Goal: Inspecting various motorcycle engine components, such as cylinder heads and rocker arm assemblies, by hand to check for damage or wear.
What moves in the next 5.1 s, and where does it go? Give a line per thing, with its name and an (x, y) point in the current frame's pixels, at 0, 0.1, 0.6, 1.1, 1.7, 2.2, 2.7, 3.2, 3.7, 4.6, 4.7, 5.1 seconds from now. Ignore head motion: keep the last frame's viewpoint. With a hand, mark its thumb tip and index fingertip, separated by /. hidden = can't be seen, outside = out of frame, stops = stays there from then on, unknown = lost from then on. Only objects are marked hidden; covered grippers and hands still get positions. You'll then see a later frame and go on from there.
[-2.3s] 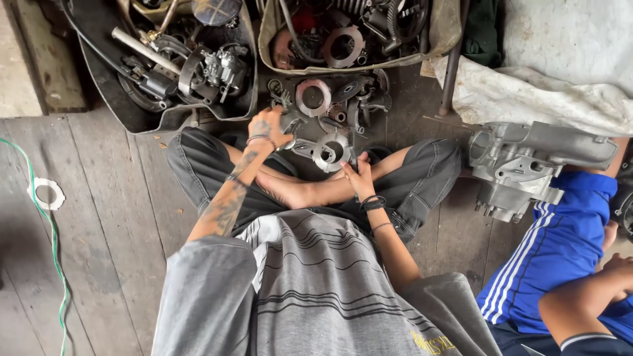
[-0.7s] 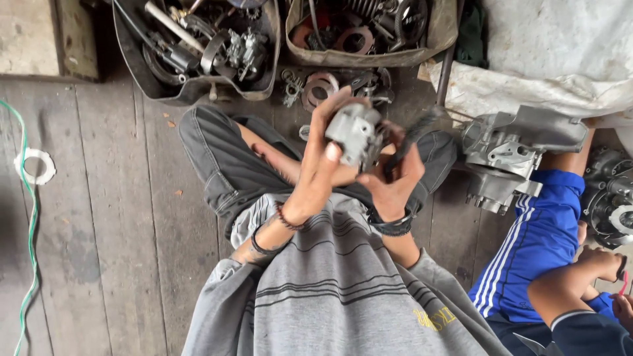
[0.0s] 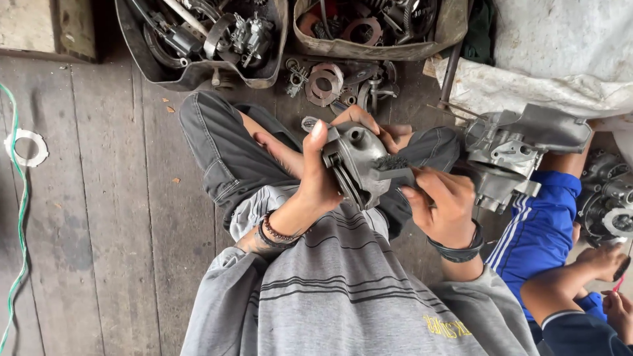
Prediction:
gray metal cylinder head cover: (356, 164) (355, 168) (345, 171) (325, 165) (306, 153) (320, 145) (350, 164) (338, 174) (308, 162) (319, 174) (327, 179) (339, 189)
black-handled wire brush: (405, 174) (427, 184) (517, 202) (368, 177) (346, 185) (388, 181) (369, 203) (378, 181) (348, 196) (367, 187) (370, 196) (378, 202)
left hand: (325, 125)/(372, 137) (321, 126)/(374, 141) (310, 113)/(361, 110) (298, 119)/(336, 103) (287, 130)/(303, 95) (297, 112)/(319, 85) (331, 126)/(356, 104) (314, 137)/(343, 116) (275, 125)/(307, 100) (291, 139)/(321, 115) (303, 147)/(331, 116) (319, 162)/(344, 125)
right hand: (407, 189)/(420, 189) (428, 195)/(433, 188) (468, 199)/(472, 182) (371, 179)/(372, 184) (353, 186)/(353, 203) (393, 186)/(374, 193) (370, 196)/(371, 221) (387, 182)/(369, 185) (357, 193)/(345, 189) (368, 184)/(373, 181) (371, 197)/(375, 190) (385, 202)/(384, 193)

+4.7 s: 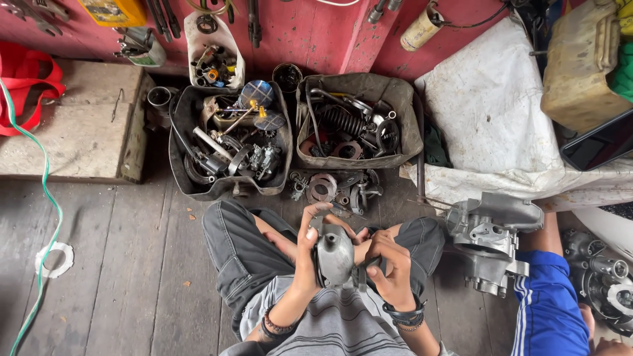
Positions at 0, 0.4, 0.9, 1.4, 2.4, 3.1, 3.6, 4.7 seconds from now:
gray metal cylinder head cover: (334, 255) (344, 259) (354, 256) (347, 244) (373, 251) (384, 251) (388, 252) (378, 235)
black-handled wire brush: (368, 267) (374, 271) (377, 268) (379, 251) (394, 265) (395, 269) (390, 281) (367, 266)
left hand: (316, 231)/(333, 210) (328, 238)/(342, 215) (343, 235)/(350, 209) (339, 235)/(336, 205) (370, 243)/(360, 208) (379, 242)/(372, 209) (380, 243)/(375, 208) (384, 255)/(360, 204)
right hand: (369, 268)/(372, 267) (380, 270)/(380, 269) (381, 271)/(377, 268) (379, 251)/(370, 249) (391, 270)/(389, 265) (398, 273)/(394, 268) (389, 288)/(388, 279) (377, 262)/(367, 287)

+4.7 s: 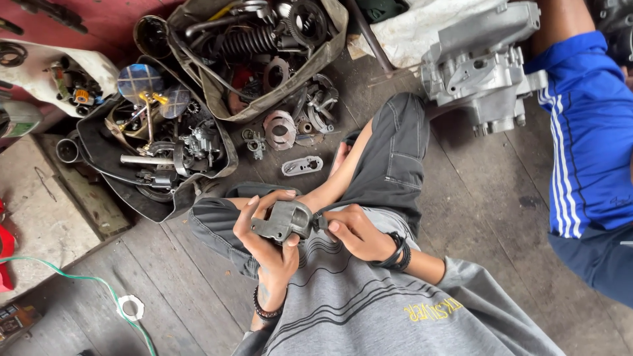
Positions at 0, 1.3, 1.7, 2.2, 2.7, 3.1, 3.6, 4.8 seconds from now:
gray metal cylinder head cover: (286, 221) (263, 224) (236, 241) (224, 253) (238, 256) (271, 227) (273, 236) (253, 285)
black-handled wire brush: (324, 222) (299, 227) (287, 226) (283, 233) (282, 243) (293, 235) (303, 228) (289, 197)
left hand: (297, 242)/(251, 196) (267, 247)/(220, 202) (242, 266)/(200, 220) (205, 275)/(185, 226) (187, 255)/(207, 214) (239, 211)/(266, 193) (242, 219)/(262, 193) (227, 282)/(239, 226)
right hand: (329, 216)/(337, 239) (308, 222)/(319, 242) (296, 222)/(306, 241) (289, 227)/(304, 246) (291, 240)/(292, 249) (291, 225)/(285, 226) (277, 229)/(304, 222) (265, 239)/(295, 223)

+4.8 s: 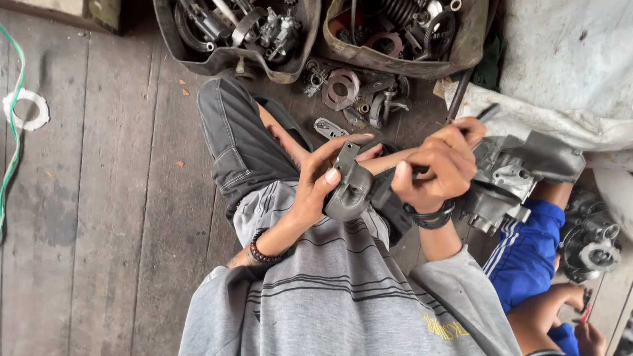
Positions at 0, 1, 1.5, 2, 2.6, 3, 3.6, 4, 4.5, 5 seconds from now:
gray metal cylinder head cover: (348, 188) (304, 194) (275, 142) (335, 181) (302, 156) (304, 155) (305, 152) (301, 150) stops
black-handled wire brush: (453, 143) (390, 162) (298, 185) (342, 216) (313, 194) (314, 191) (317, 187) stops
silver toothed clutch plate: (26, 109) (26, 109) (26, 109) (26, 109) (26, 109) (26, 109) (36, 111) (66, 120) (70, 119) (85, 122)
left hand: (341, 167)/(371, 130) (301, 176)/(315, 154) (255, 129)/(254, 115) (184, 88)/(174, 73) (109, 143)/(75, 125) (99, 148)/(67, 125) (99, 146)/(79, 129) (107, 145)/(109, 141) (120, 135)/(96, 133) (124, 130)/(104, 131)
right hand: (399, 159)/(406, 168) (363, 178)/(385, 175) (296, 155)/(312, 158) (346, 171)/(344, 172) (311, 142)/(305, 145) (312, 140)/(308, 145) (313, 137)/(309, 142) (307, 135)/(305, 140) (309, 135)/(309, 140) (309, 133)/(309, 137)

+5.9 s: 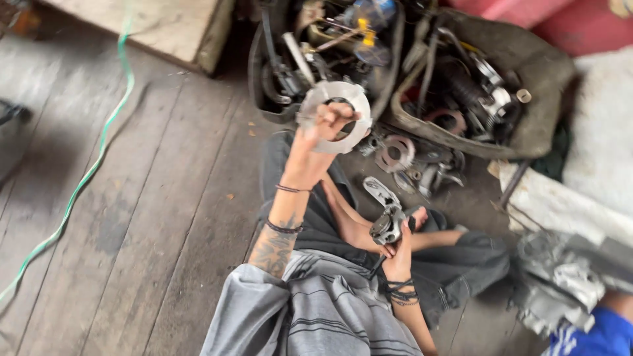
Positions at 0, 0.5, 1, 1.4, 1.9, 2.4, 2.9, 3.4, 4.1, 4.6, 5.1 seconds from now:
gray metal cylinder head cover: (388, 226) (412, 249) (399, 240) (394, 242) (411, 234) (395, 231) (384, 234) (384, 240) (398, 254) (410, 248) (386, 229)
black-handled wire brush: (378, 263) (392, 282) (386, 274) (385, 272) (433, 252) (405, 264) (382, 267) (391, 267) (424, 280) (423, 276) (403, 276)
silver toothed clutch plate: (334, 117) (372, 172) (384, 159) (374, 165) (396, 164) stops
left hand: (314, 131)/(331, 121) (376, 175)/(376, 176) (383, 165)/(370, 166) (372, 167)/(356, 154) (416, 246)/(401, 220) (395, 244)/(388, 208) (375, 234)/(378, 211) (373, 236)/(378, 214) (391, 276)/(398, 229) (405, 262)/(412, 230) (371, 219)/(387, 202)
right hand: (406, 221)/(389, 221) (432, 251)/(412, 246) (416, 240)/(400, 243) (409, 240)/(396, 246) (418, 242)/(416, 248) (408, 275)/(418, 258) (392, 278)/(381, 279) (404, 275)/(387, 288) (427, 297)/(409, 285) (429, 295)/(409, 283) (416, 291)/(389, 280)

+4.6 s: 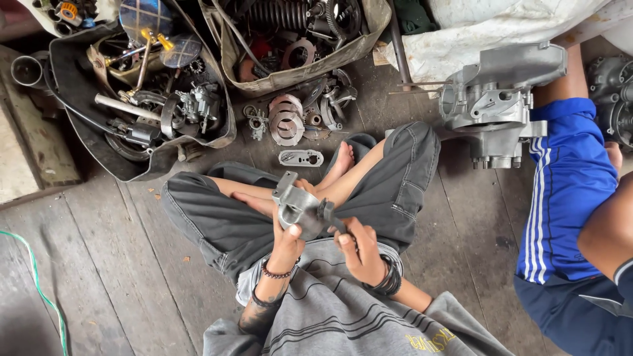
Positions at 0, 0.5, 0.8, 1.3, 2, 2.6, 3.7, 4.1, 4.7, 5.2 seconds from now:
gray metal cylinder head cover: (300, 209) (288, 200) (282, 194) (273, 170) (238, 167) (254, 164) (263, 162) (264, 166) (268, 172) (279, 184)
black-handled wire brush: (334, 220) (319, 233) (317, 232) (307, 195) (315, 155) (292, 199) (336, 177) (297, 195) (287, 190) (310, 189)
left hand: (296, 227)/(297, 188) (263, 204)/(276, 175) (264, 195)/(271, 167) (251, 172)/(257, 140) (215, 171)/(220, 139) (229, 170)/(233, 141) (235, 162)/(244, 137) (236, 170)/(241, 141) (242, 177)/(237, 146) (259, 177)/(256, 151)
right hand: (344, 235)/(331, 233) (330, 240)/(316, 243) (329, 241)/(331, 250) (319, 207)/(325, 227) (327, 181)/(326, 197) (297, 205)/(304, 216) (324, 179)/(338, 185) (319, 201)/(314, 214) (298, 194)/(285, 209) (319, 180)/(323, 181)

